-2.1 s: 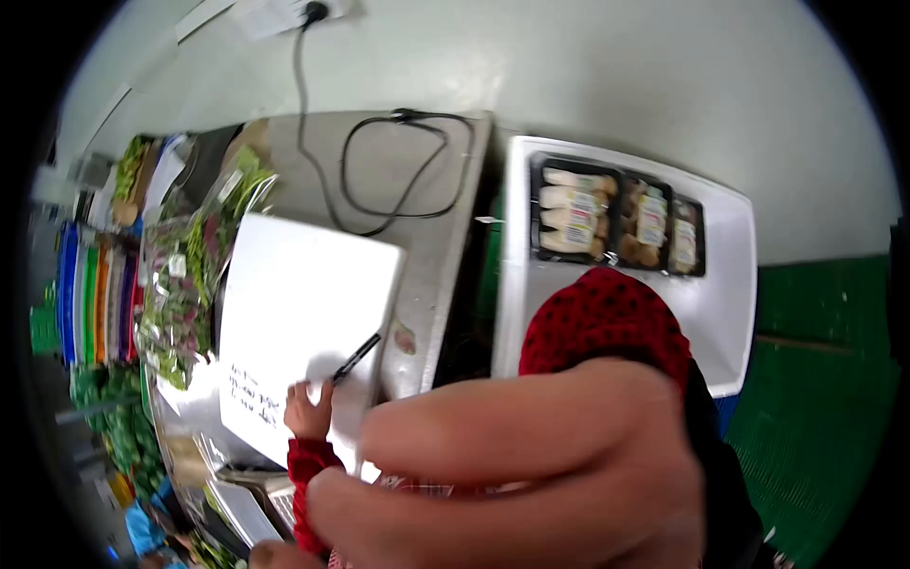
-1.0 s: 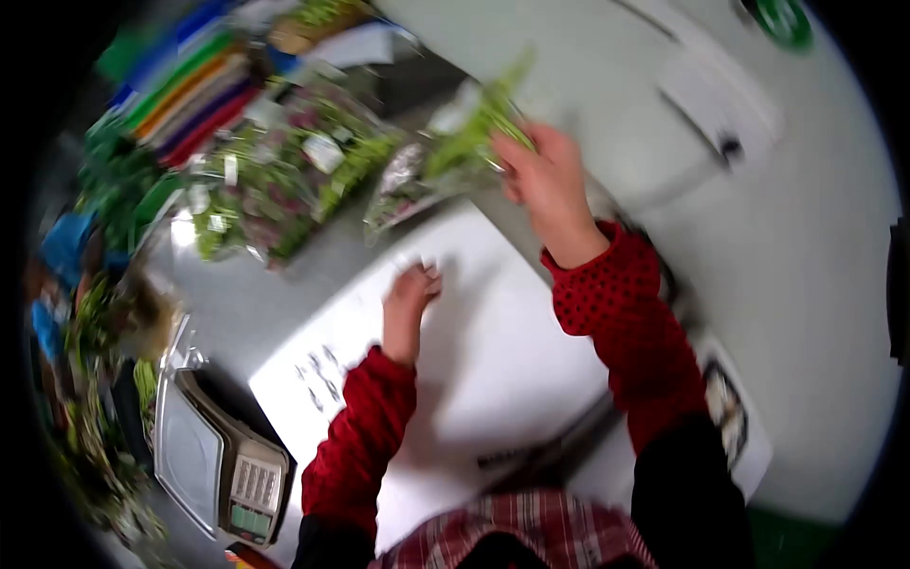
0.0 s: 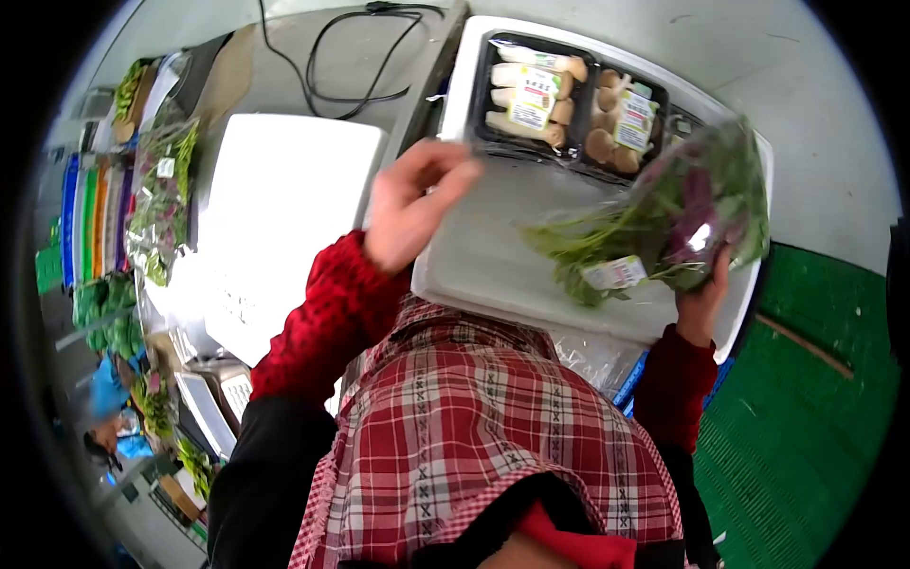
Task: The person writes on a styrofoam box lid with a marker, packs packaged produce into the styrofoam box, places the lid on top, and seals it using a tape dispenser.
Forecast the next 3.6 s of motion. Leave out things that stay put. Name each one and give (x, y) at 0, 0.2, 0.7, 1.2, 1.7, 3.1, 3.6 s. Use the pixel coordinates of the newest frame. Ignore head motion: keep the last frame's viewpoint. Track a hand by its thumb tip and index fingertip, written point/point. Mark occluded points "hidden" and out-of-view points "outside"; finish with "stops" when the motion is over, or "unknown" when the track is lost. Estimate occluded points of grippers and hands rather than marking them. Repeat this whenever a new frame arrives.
bag of red amaranth greens: (661, 220) (665, 233) (593, 209) hidden hidden hidden hidden
left hand: (478, 178)/(477, 158) (387, 219)/(385, 212) (315, 333)/(297, 330) (338, 398)/(320, 400) (371, 393)/(357, 396) (384, 379)/(371, 384) (380, 360)/(366, 362)
right hand: (728, 249)/(713, 223) (722, 257)/(706, 240) (664, 238)/(639, 264) (512, 340)/(518, 341) (467, 251)/(471, 237) (453, 206)/(458, 194) (512, 266)/(503, 253)

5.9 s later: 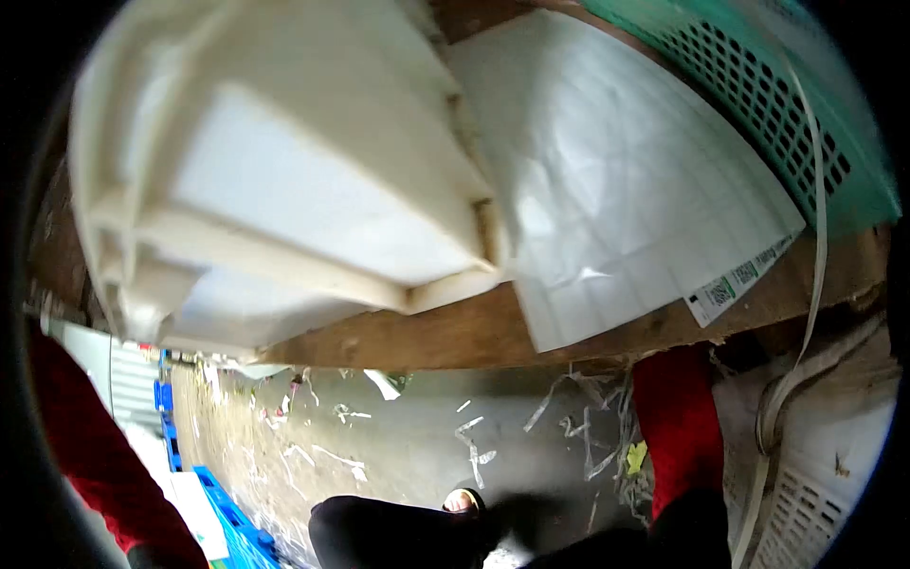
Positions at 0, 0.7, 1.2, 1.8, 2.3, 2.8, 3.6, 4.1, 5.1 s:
right hand: (646, 312)/(651, 306) outside unknown

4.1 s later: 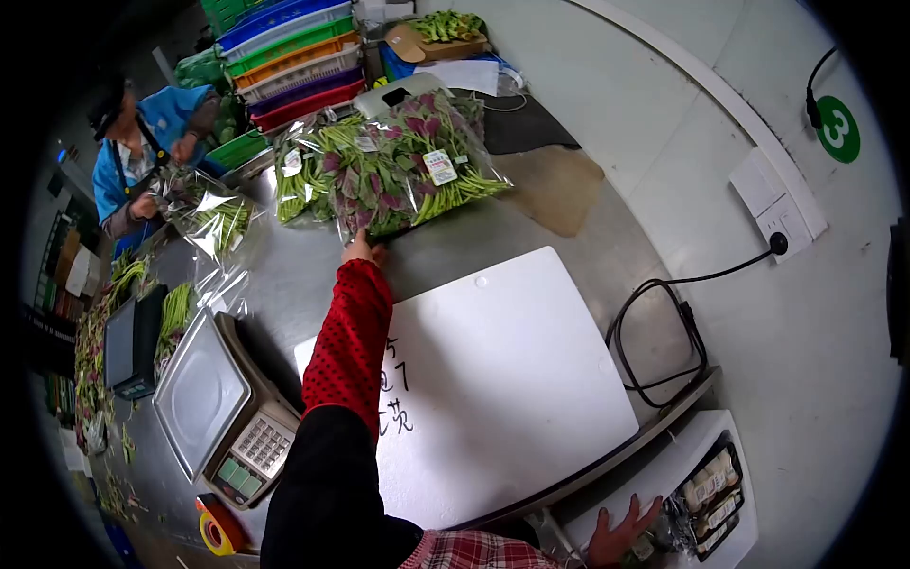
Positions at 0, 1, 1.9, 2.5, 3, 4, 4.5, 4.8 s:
bag of red amaranth greens: (415, 171) (721, 560) (660, 560) (653, 544) (693, 553) stops
bag of red amaranth greens: hidden hidden (438, 135) (438, 135) (438, 135) (691, 261) outside outside
left hand: (361, 228)/(366, 238) (754, 515)/(766, 479) (635, 538)/(658, 507) (594, 533)/(637, 497) (494, 193)/(474, 201) (642, 323)/(687, 272) (700, 568)/(704, 562) (711, 557)/(724, 552)
right hand: (605, 512)/(640, 498) outside/(720, 568) outside/(671, 563) (632, 568)/(661, 539) (625, 460)/(660, 436) (701, 487)/(711, 460) outside outside

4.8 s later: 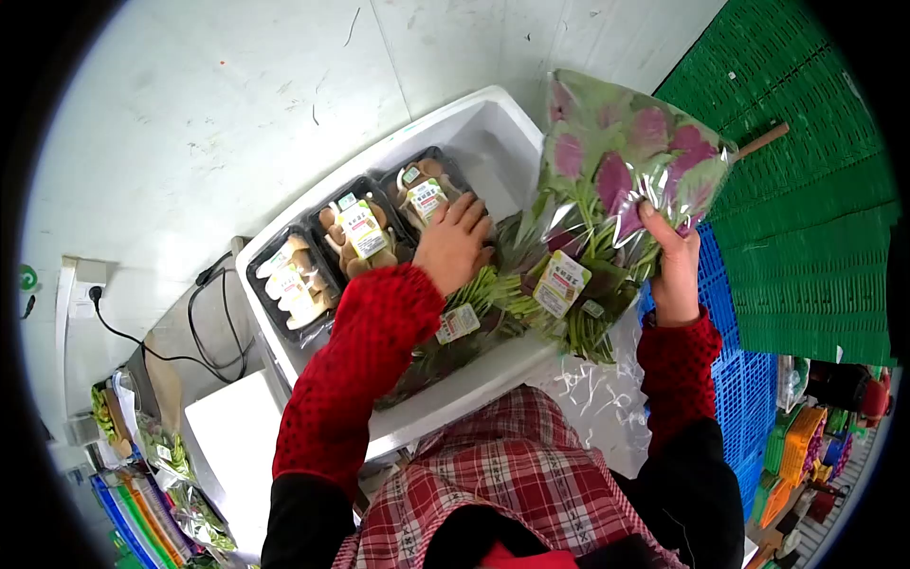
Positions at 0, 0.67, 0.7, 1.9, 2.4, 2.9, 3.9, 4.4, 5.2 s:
bag of red amaranth greens: (611, 213) (584, 191) (593, 193) (515, 221) (499, 231) (505, 216) hidden hidden (456, 317)
bag of red amaranth greens: hidden hidden hidden hidden hidden hidden (163, 495) (183, 471) (164, 476)
left hand: (487, 246)/(486, 221) (489, 227)/(470, 218) (488, 228)/(469, 218) (476, 156)/(459, 150) (466, 191)/(443, 150) (514, 317)/(523, 279) (342, 407)/(315, 386) (213, 471)/(211, 477) (175, 546)/(151, 514)
right hand: (644, 207)/(645, 191) (600, 180)/(609, 165) (610, 178)/(619, 165) (533, 311)/(564, 241) (502, 216)/(506, 177) (498, 241)/(485, 209) (517, 181)/(514, 156) (298, 437)/(282, 421) (253, 430)/(245, 397)

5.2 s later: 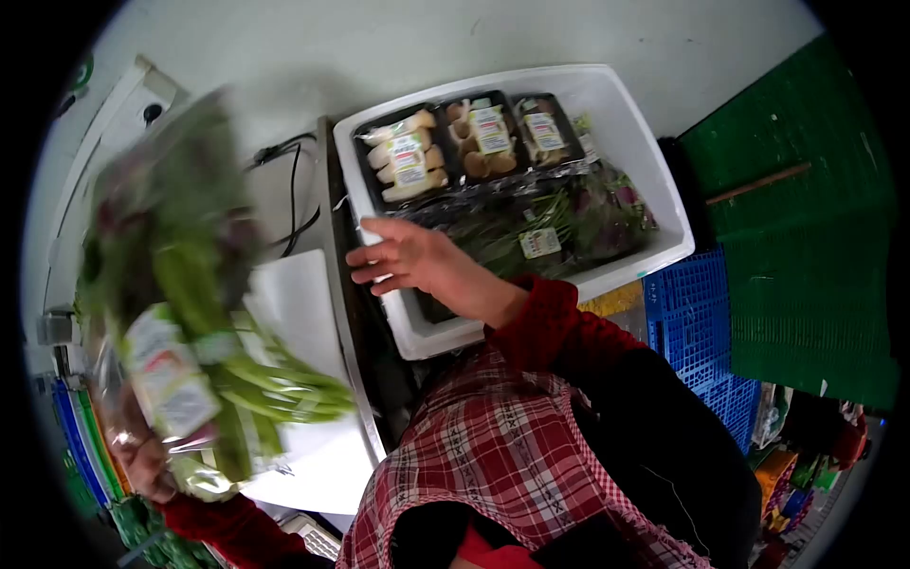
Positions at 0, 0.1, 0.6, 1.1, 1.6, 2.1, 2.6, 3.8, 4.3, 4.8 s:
bag of red amaranth greens: (192, 306) (366, 219) (666, 131) (613, 166) (601, 174) (603, 184) (620, 183) stops
bag of red amaranth greens: (139, 349) (139, 349) (139, 349) (139, 349) (139, 349) (139, 349) (139, 349) (155, 355) (184, 292) (646, 21)
left hand: (153, 441)/(131, 384) (228, 407)/(219, 340) (594, 215)/(592, 216) (590, 233)/(585, 234) (603, 239)/(599, 240) (600, 248)/(588, 244) (369, 310)/(355, 304) (149, 398)/(148, 390) (123, 405)/(113, 370) (644, 184)/(635, 177)
right hand: (394, 248)/(366, 225) (479, 191)/(423, 181) (691, 109)/(690, 102) (611, 131)/(630, 127) (589, 105)/(603, 88) (582, 121)/(579, 101) (589, 181)/(591, 146) (355, 293)/(346, 281) (387, 201)/(362, 214) outside

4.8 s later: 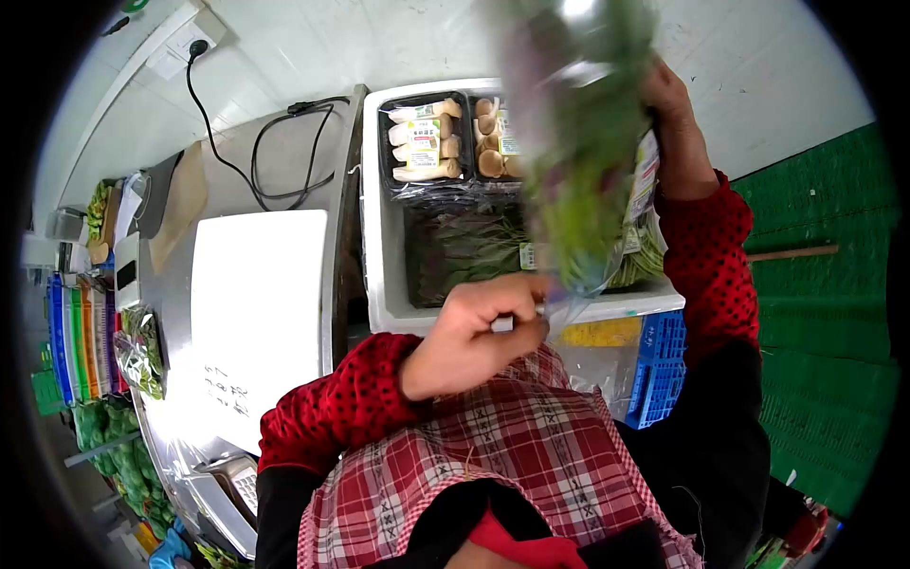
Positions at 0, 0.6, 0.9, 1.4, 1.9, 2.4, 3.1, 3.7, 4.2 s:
bag of red amaranth greens: (583, 149) (474, 251) (476, 244) (491, 248) hidden hidden hidden (477, 257) (477, 257)
bag of red amaranth greens: (139, 356) (139, 356) (139, 356) (139, 356) (139, 356) (139, 356) (128, 387) (114, 379) (182, 295)
left hand: (543, 325)/(525, 321) (530, 341)/(529, 327) (469, 295)/(453, 241) (456, 291)/(438, 238) (489, 300)/(487, 283) (207, 369)/(218, 367) (175, 361)/(186, 364) (146, 409)/(135, 406) (141, 426)/(134, 418)
right hand: (642, 67)/(609, 45) (465, 221)/(456, 197) (465, 229)/(458, 199) (523, 298)/(495, 254) (466, 300)/(443, 273) (299, 348)/(286, 328) (285, 347)/(265, 325) (276, 354)/(256, 331) (268, 231)/(236, 248)

